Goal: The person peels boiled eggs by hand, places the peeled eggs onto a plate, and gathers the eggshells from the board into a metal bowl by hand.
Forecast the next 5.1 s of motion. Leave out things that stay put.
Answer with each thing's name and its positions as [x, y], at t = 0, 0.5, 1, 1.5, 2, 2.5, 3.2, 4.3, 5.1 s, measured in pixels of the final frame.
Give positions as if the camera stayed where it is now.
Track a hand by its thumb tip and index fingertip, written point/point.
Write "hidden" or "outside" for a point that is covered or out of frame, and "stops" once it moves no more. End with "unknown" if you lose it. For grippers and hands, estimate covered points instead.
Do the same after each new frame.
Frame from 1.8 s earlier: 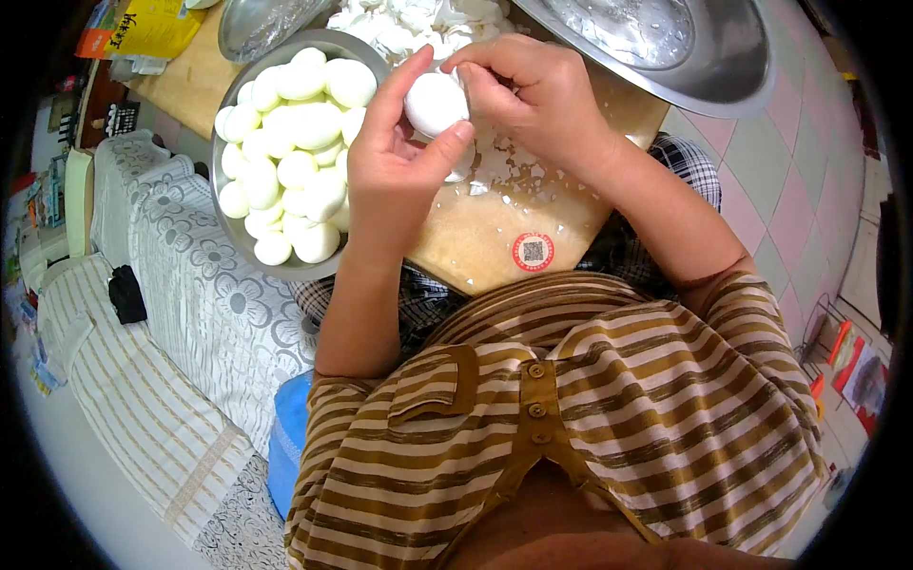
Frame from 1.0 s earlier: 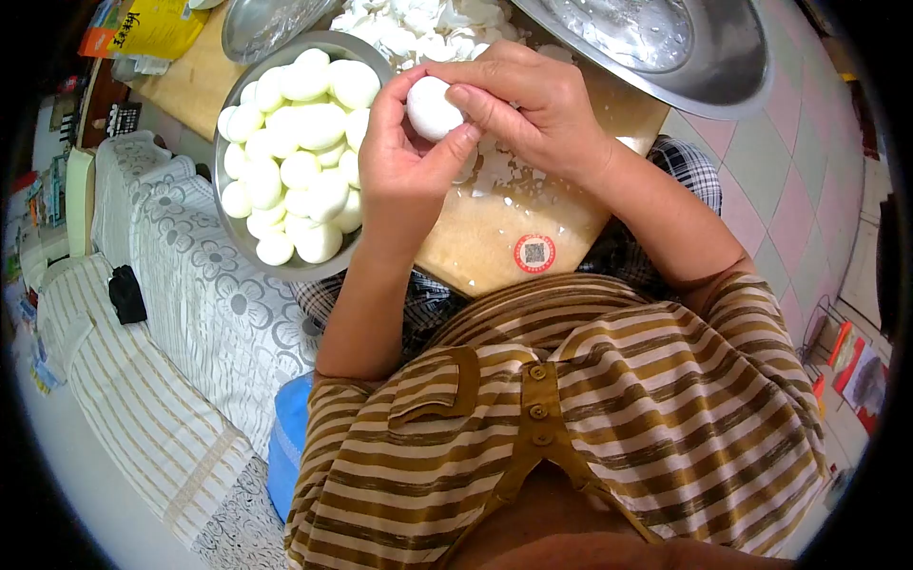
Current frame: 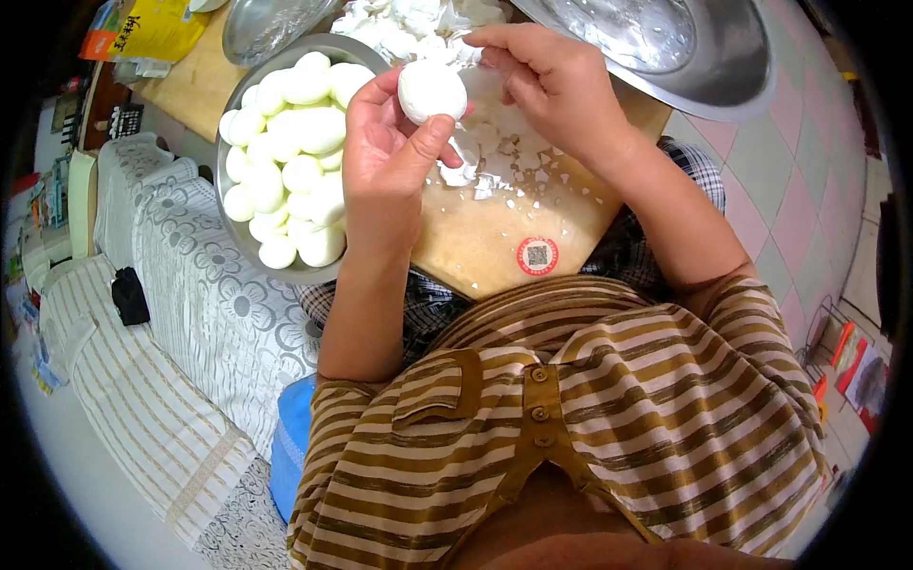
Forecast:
white boiled egg: [431, 93] [447, 106] [448, 108] [434, 90] [442, 93] [446, 104] [442, 87] [447, 91] [427, 85]
left hand: [446, 116]/[405, 66] [468, 123]/[443, 74] [465, 120]/[442, 81] [403, 102]/[429, 73] [437, 108]/[427, 72] [461, 116]/[439, 84] [425, 105]/[432, 69] [457, 115]/[419, 73] [423, 113]/[416, 65]
right hand: [484, 64]/[476, 44] [463, 103]/[439, 66] [474, 81]/[454, 67] [488, 57]/[474, 42] [470, 95]/[446, 53] [473, 90]/[443, 60] [503, 65]/[480, 38] [496, 77]/[491, 56] [532, 25]/[523, 27]

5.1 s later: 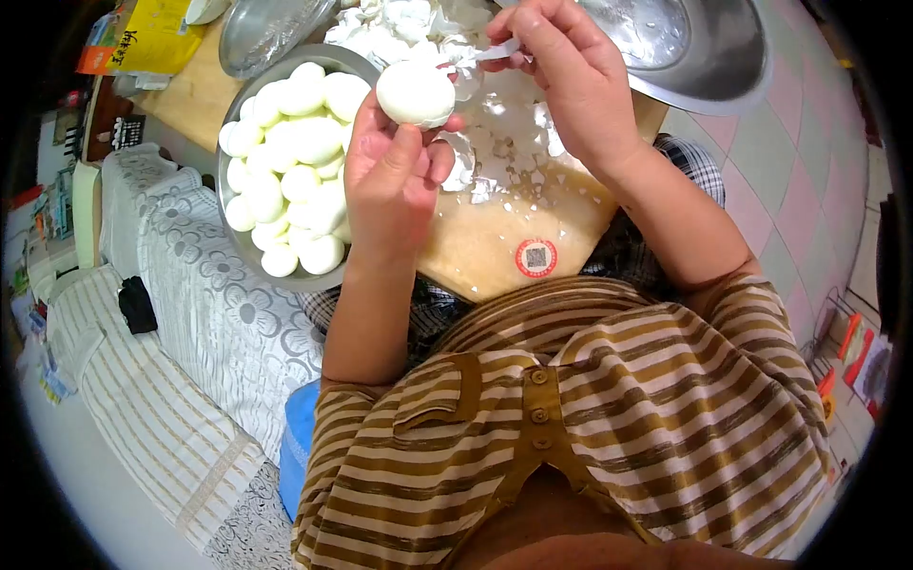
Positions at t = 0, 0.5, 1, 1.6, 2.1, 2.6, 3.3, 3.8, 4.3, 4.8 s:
white boiled egg: [415, 94] [433, 93] [493, 14] [487, 16] [472, 39] [499, 127] [477, 143] [472, 146] [484, 148] [459, 149]
left hand: [411, 122]/[404, 75] [418, 121]/[405, 71] [451, 136]/[440, 90] [547, 256]/[546, 154] [469, 376]/[487, 346] [441, 111]/[493, 123] [453, 123]/[482, 119] [455, 132]/[471, 125] [482, 152]/[472, 112] [481, 157]/[441, 105]
right hand: [517, 29]/[508, 31] [453, 133]/[437, 71] [490, 42]/[475, 5] [502, 34]/outside [499, 43]/[456, 14] [509, 136]/[487, 73] [498, 122]/[463, 103] [490, 131]/[474, 115] [503, 99]/[493, 92] [483, 145]/[462, 121]

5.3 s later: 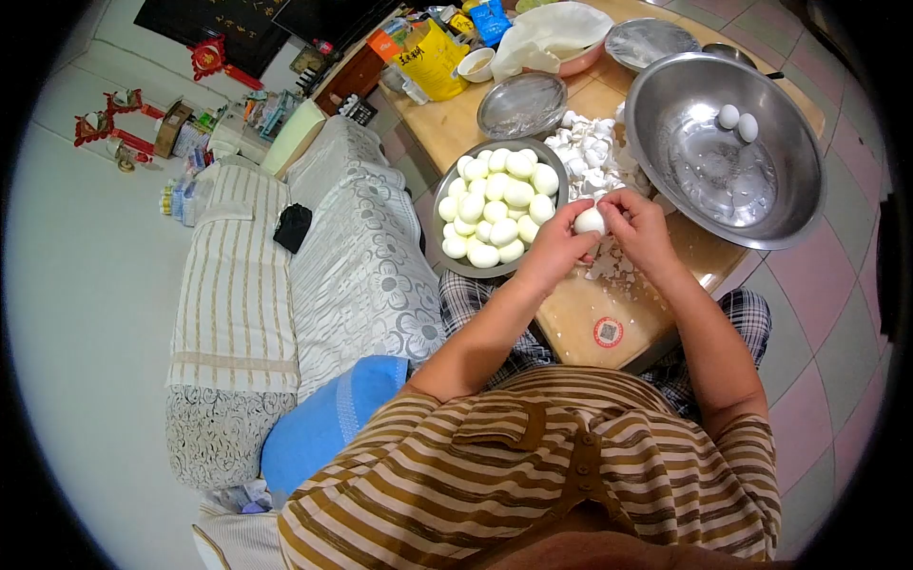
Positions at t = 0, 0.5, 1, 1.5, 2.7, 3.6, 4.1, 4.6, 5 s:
white boiled egg: [589, 222] [596, 221] [578, 224] [460, 227] hidden [454, 186] stops
white boiled egg: [747, 127] [747, 127] [747, 127] [747, 127] [747, 127] [747, 136] [681, 226] [611, 299] [622, 309]
left hand: [598, 234]/[593, 206] [600, 233]/[594, 201] [588, 242]/[579, 201] [473, 234]/[458, 211] [454, 173]/[456, 171] [551, 282]/[559, 283] [561, 289]/[567, 290] stops
right hand: [604, 207]/[602, 206] [616, 193]/[612, 188] [620, 191]/[615, 183] [604, 210]/[601, 195] [633, 270]/[621, 255] [738, 134]/[753, 122] [697, 194]/[690, 173] [610, 324]/[597, 294] [626, 315]/[640, 283]

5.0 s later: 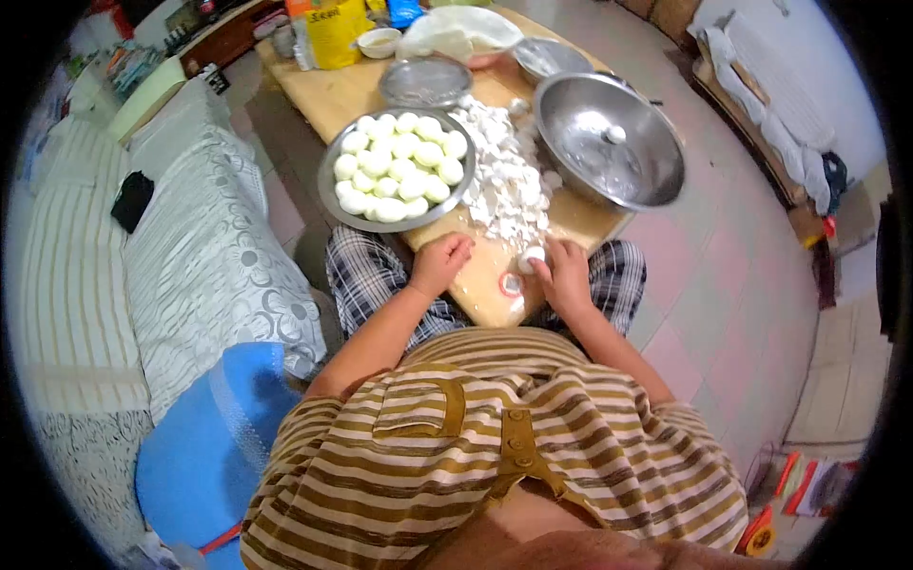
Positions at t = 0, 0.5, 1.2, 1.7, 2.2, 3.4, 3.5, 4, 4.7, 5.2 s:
white boiled egg: [531, 259] [542, 243] [512, 264] [541, 248] [535, 218] [504, 149] [505, 150] stops
left hand: [466, 243]/[469, 245] [469, 247]/[470, 245] [470, 247]/[470, 244] [471, 247]/[473, 247] [501, 217]/[500, 194] [513, 170]/[502, 140] stops
right hand: [534, 264]/[546, 236] [530, 264]/[532, 229] [524, 279]/[508, 250] [534, 272]/[528, 242] [529, 238]/[526, 208] [516, 149]/[518, 145] stops

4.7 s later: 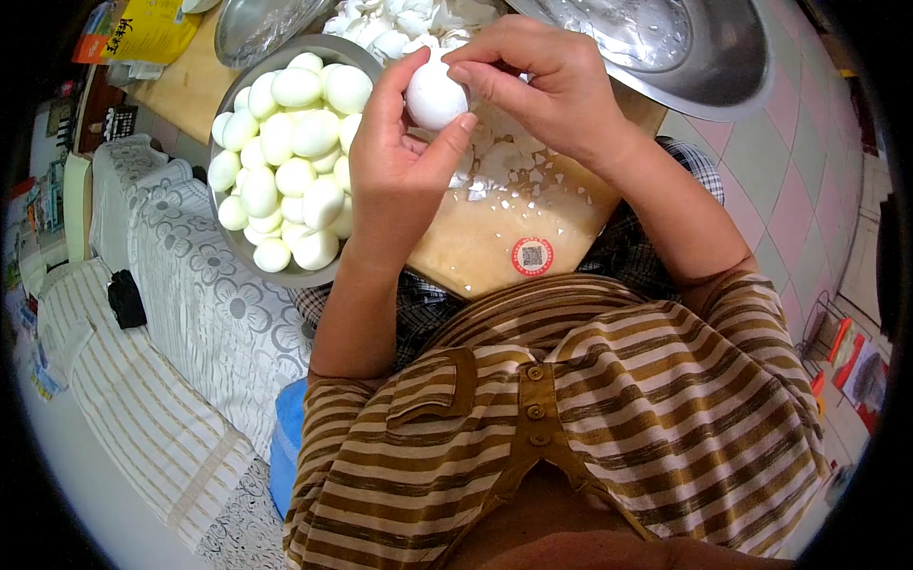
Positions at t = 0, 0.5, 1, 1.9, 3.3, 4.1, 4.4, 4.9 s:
left hand: [467, 118]/[424, 55] [467, 120]/[427, 58] [453, 115]/[414, 48] [472, 124]/[420, 60] [448, 115]/[429, 56] [459, 118]/[427, 53] [459, 120]/[431, 57] [410, 103]/[423, 68]
right hand: [464, 77]/[459, 57] [468, 67]/[471, 54] [462, 67]/[477, 59] [462, 84]/[457, 71] [473, 67]/[466, 55] [462, 76]/[445, 69] [464, 74]/[450, 69] [480, 61]/[477, 50]

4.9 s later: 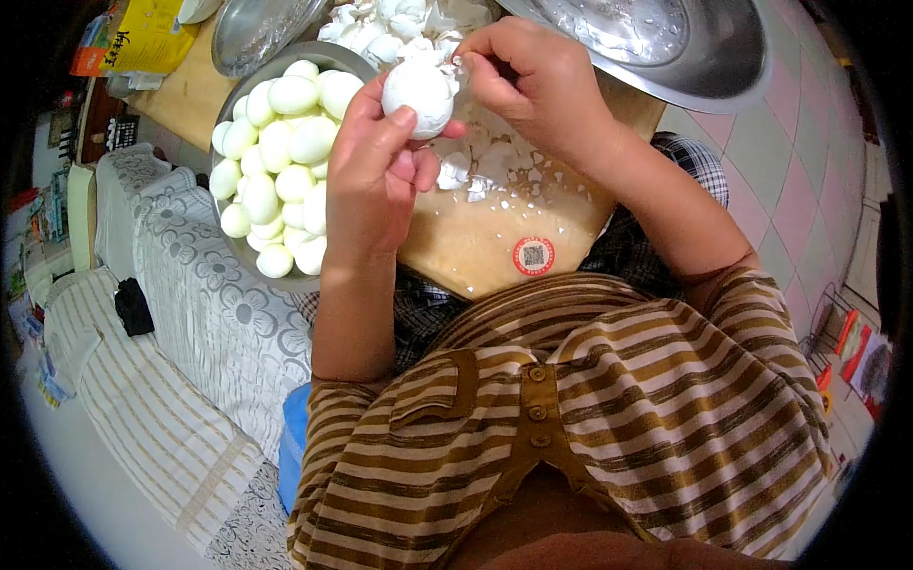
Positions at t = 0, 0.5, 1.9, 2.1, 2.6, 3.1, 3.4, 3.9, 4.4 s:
white boiled egg: [418, 98] [402, 83] [434, 89] [435, 98] [432, 98] [406, 83] [391, 81] [421, 85] [425, 97]
left hand: [402, 107]/[415, 72] [354, 91]/[401, 59] [424, 104]/[416, 69] [463, 126]/[426, 70] [445, 118]/[411, 68] [356, 101]/[401, 71] [336, 97]/[389, 62] [375, 100]/[411, 68] [440, 113]/[420, 78]
right hand: [471, 62]/[468, 51] [481, 58]/[469, 42] [455, 101]/[429, 48] [453, 108]/[426, 58] [458, 68]/[443, 63] [479, 57]/[468, 32] [467, 66]/[456, 30] [454, 87]/[435, 47] [462, 79]/[447, 56]

